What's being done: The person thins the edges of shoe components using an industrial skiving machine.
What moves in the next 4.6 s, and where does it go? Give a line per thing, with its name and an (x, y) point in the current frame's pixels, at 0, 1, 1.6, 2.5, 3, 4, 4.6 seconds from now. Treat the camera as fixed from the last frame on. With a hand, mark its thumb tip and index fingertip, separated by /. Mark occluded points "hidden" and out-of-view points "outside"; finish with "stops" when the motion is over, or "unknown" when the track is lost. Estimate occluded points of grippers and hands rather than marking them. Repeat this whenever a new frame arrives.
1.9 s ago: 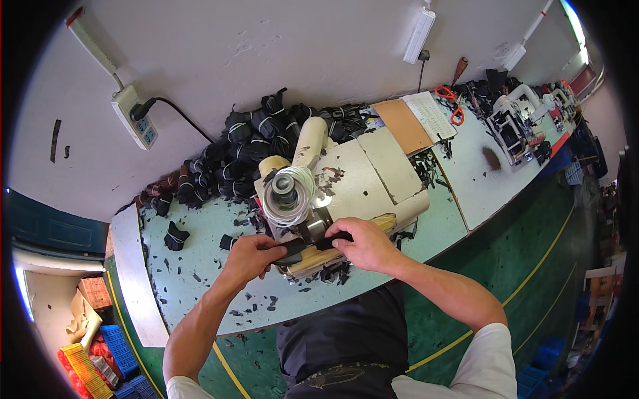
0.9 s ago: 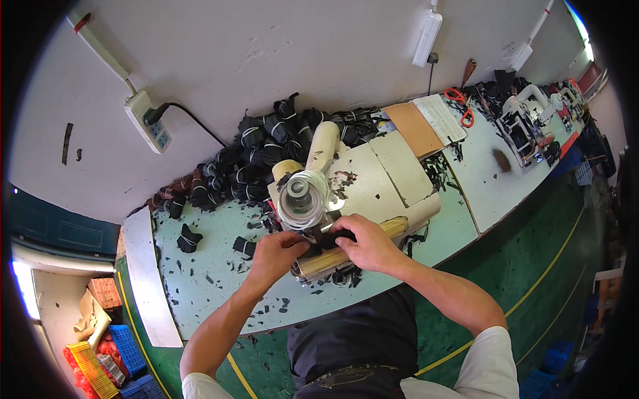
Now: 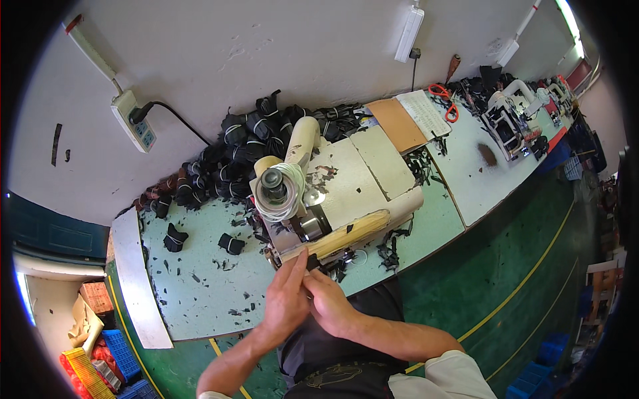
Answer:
stack of black shoe pieces: (312, 262) (281, 259) (285, 254) (294, 251) (291, 245) (285, 252) (298, 241)
left hand: (298, 280)/(299, 249) (282, 257)/(283, 250) (288, 252)/(287, 249) (295, 243)/(287, 243) (286, 247)/(280, 241) (286, 254)/(285, 248) (285, 245)/(284, 236)
right hand: (302, 274)/(291, 272) (330, 248)/(324, 243) (323, 240)/(319, 229) (317, 242)/(312, 235) (319, 244)/(315, 232) (323, 245)/(320, 233) (324, 246)/(319, 235)

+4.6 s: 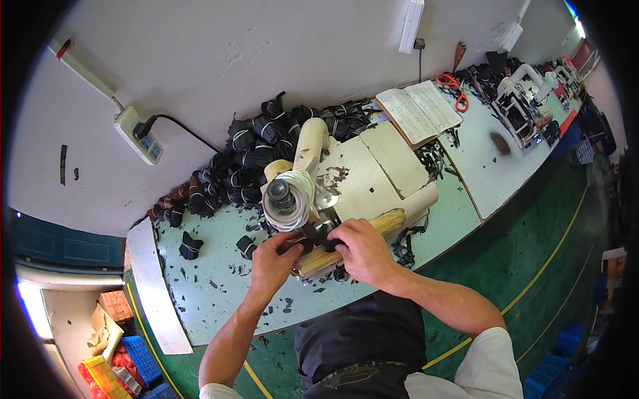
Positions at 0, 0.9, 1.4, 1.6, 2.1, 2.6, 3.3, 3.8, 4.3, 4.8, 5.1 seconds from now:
stack of black shoe pieces: (315, 242) (368, 264) (369, 181) (364, 169) (375, 172) stops
bundle of black shoe pieces: (247, 246) (247, 246) (247, 246) (247, 246) (246, 245) (262, 312) (315, 327) (326, 328) (320, 325) (323, 316) (324, 329)
left hand: (301, 247)/(300, 239) (313, 272)/(316, 264) (290, 283)/(290, 272) (265, 290)/(264, 283) (256, 249)/(234, 243) (262, 311)/(261, 301) (298, 329)/(301, 314) (308, 332)/(310, 330) (311, 331)/(314, 312) (322, 317)/(304, 292) (328, 326)/(315, 306)
right hand: (341, 247)/(335, 236) (364, 272)/(358, 259) (376, 192)/(371, 176) (375, 179)/(371, 159) (386, 169)/(390, 150) (327, 278)/(322, 269) (312, 332)/(314, 326) (315, 321)/(317, 325) (354, 287)/(358, 283) (317, 298)/(323, 289) (302, 308)/(308, 301)

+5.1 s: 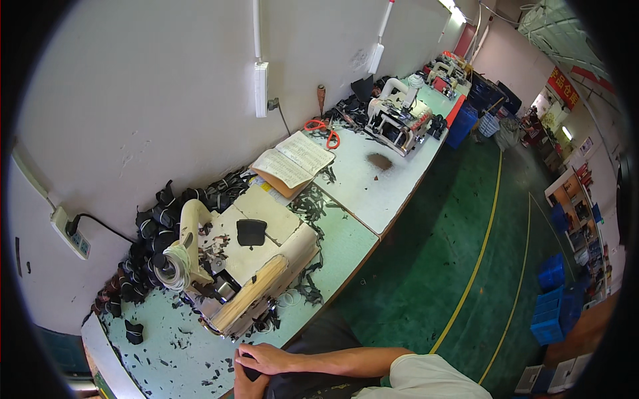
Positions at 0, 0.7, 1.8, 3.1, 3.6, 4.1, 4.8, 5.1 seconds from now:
bundle of black shoe pieces: (251, 369) (229, 370) (230, 374) (203, 383) (203, 382) (192, 395) (211, 376) (223, 367)
left hand: (265, 371)/(249, 357) (243, 376)/(242, 369) (243, 380)/(240, 372) (208, 382)/(210, 375) (208, 380)/(214, 376) (200, 391)/(201, 388) (226, 381)/(206, 363) (237, 377)/(213, 357)
right hand: (237, 361)/(242, 355) (234, 372)/(232, 358) (238, 372)/(241, 367) (211, 362)/(199, 354) (210, 373)/(203, 367) (200, 371)/(196, 363) (210, 381)/(213, 369) (224, 372)/(227, 360)

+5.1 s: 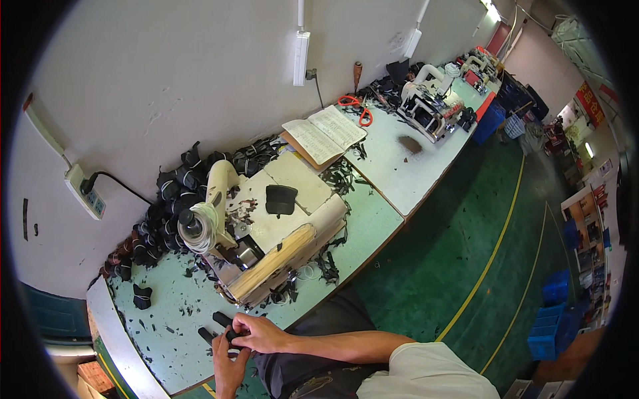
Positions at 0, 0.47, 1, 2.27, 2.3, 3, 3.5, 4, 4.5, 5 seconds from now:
bundle of black shoe pieces: (235, 338) (242, 340) (248, 339) (265, 337) (266, 336) (255, 319) (228, 286) (232, 285) (236, 279) (239, 278)
left hand: (247, 349)/(225, 327) (254, 349)/(245, 338) (252, 346)/(249, 341) (259, 347)/(254, 333) (260, 347)/(255, 333) (251, 328)/(253, 316) (222, 286)/(225, 288) (225, 284)/(227, 284) (228, 280)/(230, 281) (229, 278)/(231, 280)
right hand: (235, 343)/(239, 331) (248, 340)/(251, 334) (254, 339)/(245, 324) (268, 341)/(260, 333) (269, 339)/(261, 331) (263, 318)/(258, 310) (262, 261)/(260, 252) (266, 262)/(262, 257) (264, 263)/(258, 257) (260, 263)/(256, 254)

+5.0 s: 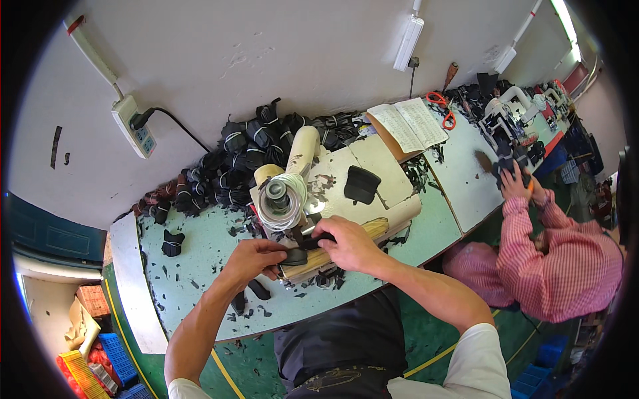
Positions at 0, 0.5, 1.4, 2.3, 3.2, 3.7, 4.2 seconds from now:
bundle of black shoe pieces: (294, 255) (292, 255) (321, 242) (291, 269) (290, 260) stops
left hand: (282, 253)/(283, 254) (278, 252)/(279, 253) (279, 249)/(280, 248) (290, 287)/(282, 259) (294, 251)/(293, 252) stops
right hand: (322, 245)/(319, 235) (324, 245)/(322, 234) (326, 246)/(323, 235) (288, 282)/(275, 275) (319, 245)/(319, 236) stops

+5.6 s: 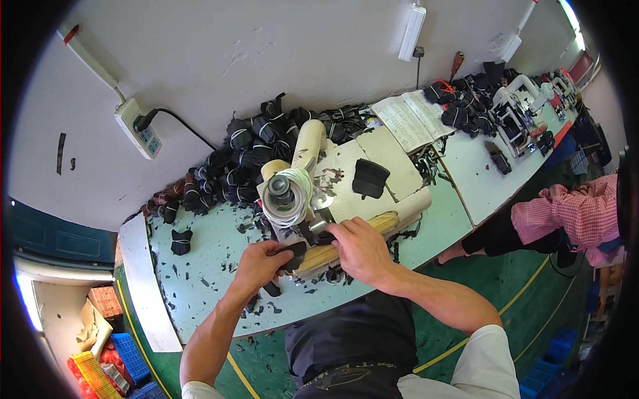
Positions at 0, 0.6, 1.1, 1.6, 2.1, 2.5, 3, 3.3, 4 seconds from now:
bundle of black shoe pieces: (295, 255) (306, 245) (315, 239) (371, 170) stops
small stack of black strips: (272, 288) (272, 288) (272, 288) (272, 288) (262, 283) (258, 292) (273, 290) (284, 301) (297, 311)
left hand: (292, 252)/(292, 254) (298, 247)/(296, 241) (296, 244)/(295, 241) (239, 296)/(240, 293) (253, 298)/(241, 296) (259, 299)/(245, 295) (250, 301)/(249, 303) (272, 305)/(271, 304) (282, 312)/(281, 310)
right hand: (338, 244)/(331, 234) (333, 245)/(324, 235) (332, 243)/(325, 229) (371, 199)/(369, 174) (274, 295)/(275, 282) (274, 291)/(270, 279) (272, 301)/(270, 283) (289, 304)/(285, 291) (305, 308)/(296, 300)

